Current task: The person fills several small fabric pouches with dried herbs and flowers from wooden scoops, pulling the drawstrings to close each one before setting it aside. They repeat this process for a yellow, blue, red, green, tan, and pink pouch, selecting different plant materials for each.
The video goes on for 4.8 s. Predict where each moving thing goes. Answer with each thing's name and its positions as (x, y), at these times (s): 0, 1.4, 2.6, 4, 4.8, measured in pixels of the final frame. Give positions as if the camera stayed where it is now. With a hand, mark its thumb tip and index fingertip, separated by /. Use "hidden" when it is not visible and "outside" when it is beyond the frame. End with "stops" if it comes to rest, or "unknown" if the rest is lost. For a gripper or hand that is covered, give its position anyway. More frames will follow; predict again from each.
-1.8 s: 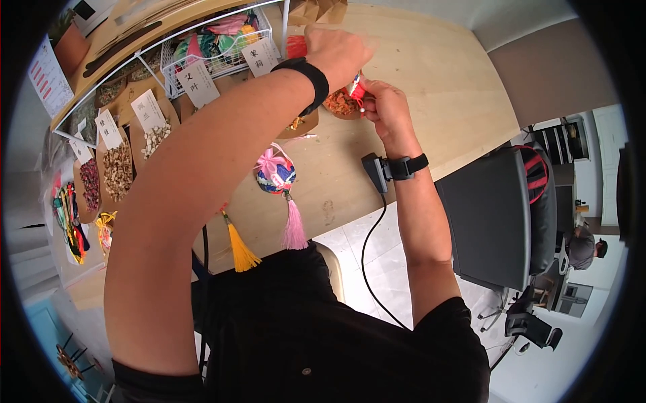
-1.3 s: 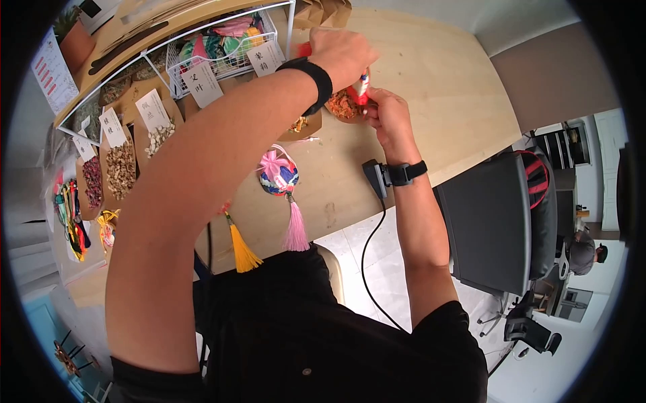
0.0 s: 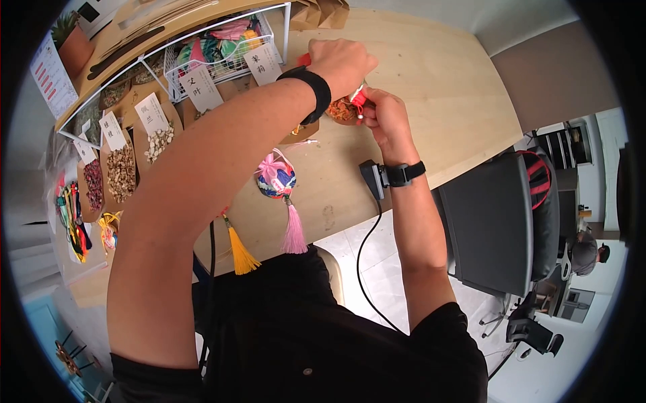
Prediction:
red and white pouch with red tassel: (358, 95) (368, 85) (129, 260) (204, 197) (338, 76)
left hand: (367, 64)/(351, 72) (366, 63)/(348, 66) (159, 253)/(142, 232) (184, 185)/(201, 183) (317, 72)/(294, 93)
right hand: (366, 83)/(363, 95) (376, 82)/(372, 95) (160, 281)/(132, 284) (207, 267)/(205, 234) (319, 104)/(316, 85)

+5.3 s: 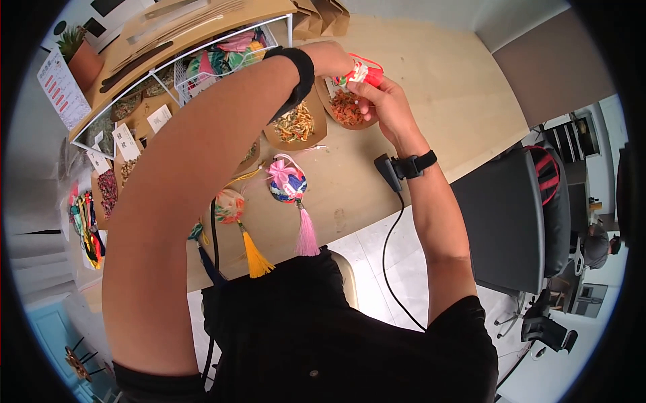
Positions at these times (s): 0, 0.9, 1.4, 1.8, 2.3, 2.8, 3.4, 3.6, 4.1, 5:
red and white pouch with red tassel: (361, 74) (360, 80) (359, 78) (361, 80) (358, 79) (361, 82) (356, 77) (355, 73) (349, 77) (352, 57)
left hand: (350, 68)/(333, 75) (356, 71)/(338, 73) (347, 68)/(336, 73) (358, 70)/(342, 75) (342, 71)/(336, 73) (351, 72)/(340, 80) (341, 67)/(330, 75) (341, 62)/(326, 69) (328, 69)/(323, 70) (323, 50)/(313, 51)
right hand: (351, 84)/(351, 84) (356, 88)/(355, 86) (354, 90)/(356, 92) (353, 87)/(353, 88) (353, 84)/(356, 94) (346, 91)/(349, 90) (346, 87)/(356, 89) (359, 85)/(361, 88) (355, 96)/(355, 100) (373, 93)/(369, 86)

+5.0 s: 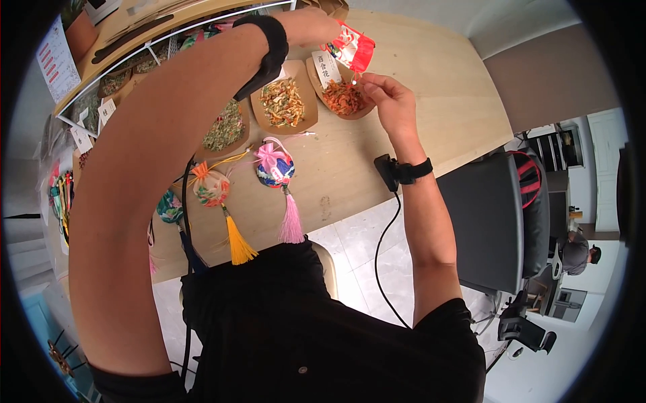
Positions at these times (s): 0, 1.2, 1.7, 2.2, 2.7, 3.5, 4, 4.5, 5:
red and white pouch with red tassel: (350, 47) (168, 182) (108, 252) (100, 273) (63, 257) (82, 236) (78, 235) (72, 246) (72, 246)
pink and blue pouch with pink tassel: (274, 166) (274, 166) (274, 166) (274, 166) (274, 166) (274, 166) (274, 166) (273, 170) (248, 227)
left hand: (322, 38)/(311, 38) (180, 191)/(189, 180) (136, 257)/(130, 232) (116, 274)/(114, 257) (67, 264)/(65, 256) (83, 239)/(71, 233) (86, 254)/(81, 255) (171, 255)/(163, 252) (229, 239)/(230, 251)
right hand: (368, 84)/(363, 78) (197, 169)/(192, 151) (111, 236)/(116, 227) (107, 228)/(113, 226) (225, 183)/(227, 184) (275, 181)/(276, 185) (299, 168)/(308, 157) (266, 185)/(278, 166) (247, 240)/(246, 222)

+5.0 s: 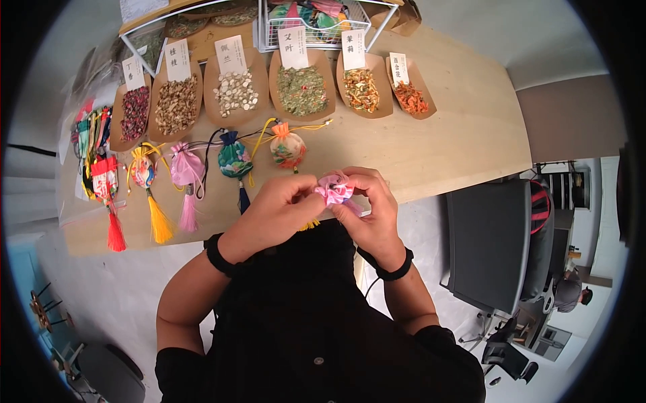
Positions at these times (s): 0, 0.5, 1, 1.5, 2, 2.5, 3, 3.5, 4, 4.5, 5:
pink and blue pouch with pink tassel: (334, 190) (307, 186) (306, 196) (297, 189) (294, 193) (298, 190) (300, 193) (311, 191) (316, 187) (299, 172) (319, 184)
left hand: (321, 197)/(317, 209) (301, 199)/(288, 199) (293, 203)/(287, 209) (284, 201)/(271, 206) (288, 208)/(272, 211) (298, 205)/(285, 211) (306, 212)/(292, 216) (295, 215)/(284, 220) (304, 195)/(292, 198) (283, 167)/(287, 166) (318, 199)/(301, 203)
right hand: (334, 202)/(344, 182) (322, 196)/(323, 180) (319, 200)/(318, 196) (338, 198)/(337, 186) (312, 198)/(311, 186) (311, 203)/(313, 207) (314, 210)/(315, 205) (337, 194)/(339, 201) (338, 195)/(338, 204) (305, 248)/(306, 234) (334, 185)/(341, 169)

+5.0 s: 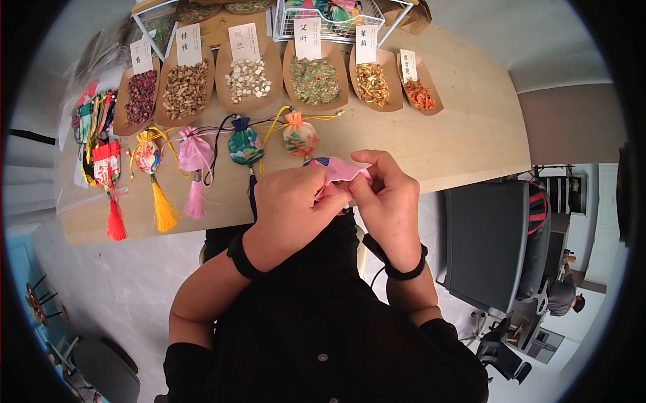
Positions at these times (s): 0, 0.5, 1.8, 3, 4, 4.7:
pink and blue pouch with pink tassel: (336, 172) (335, 187) (377, 139) (388, 70) (389, 68) (394, 72)
left hand: (335, 187)/(318, 190) (318, 178)/(315, 171) (387, 162)/(380, 131) (401, 47)/(379, 52) (406, 43)/(386, 46) (414, 48)/(386, 53)
right hand: (351, 174)/(358, 158) (353, 190)/(362, 180) (394, 141)/(395, 136) (395, 62)/(392, 71) (398, 61)/(395, 70) (403, 66)/(396, 73)

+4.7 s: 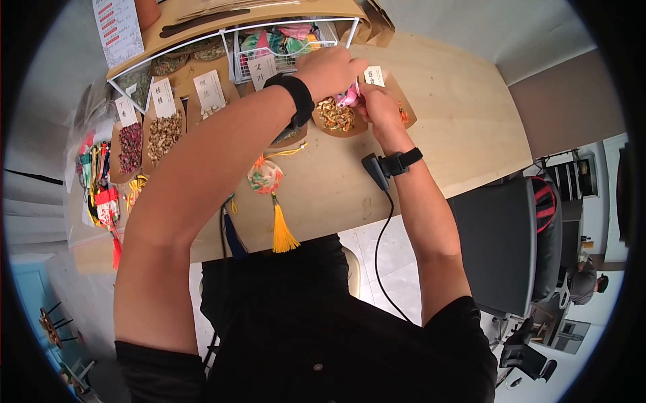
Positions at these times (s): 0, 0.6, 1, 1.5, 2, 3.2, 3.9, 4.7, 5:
pink and blue pouch with pink tassel: (348, 95) (346, 107) (347, 103) (350, 104) (349, 104) (343, 104) (325, 100) (182, 216) (185, 243)
left hand: (361, 66)/(337, 77) (360, 81)/(340, 87) (356, 80)/(334, 86) (349, 80)/(335, 89) (346, 79)/(324, 91) (338, 81)/(322, 92) (304, 95)/(287, 116) (203, 232)/(205, 209) (204, 244)/(196, 213)
right hand: (359, 86)/(353, 95) (361, 99)/(355, 108) (359, 95)/(354, 106) (360, 98)/(357, 110) (358, 98)/(357, 113) (351, 94)/(349, 106) (346, 96)/(350, 115) (208, 263)/(179, 252) (209, 264)/(181, 264)

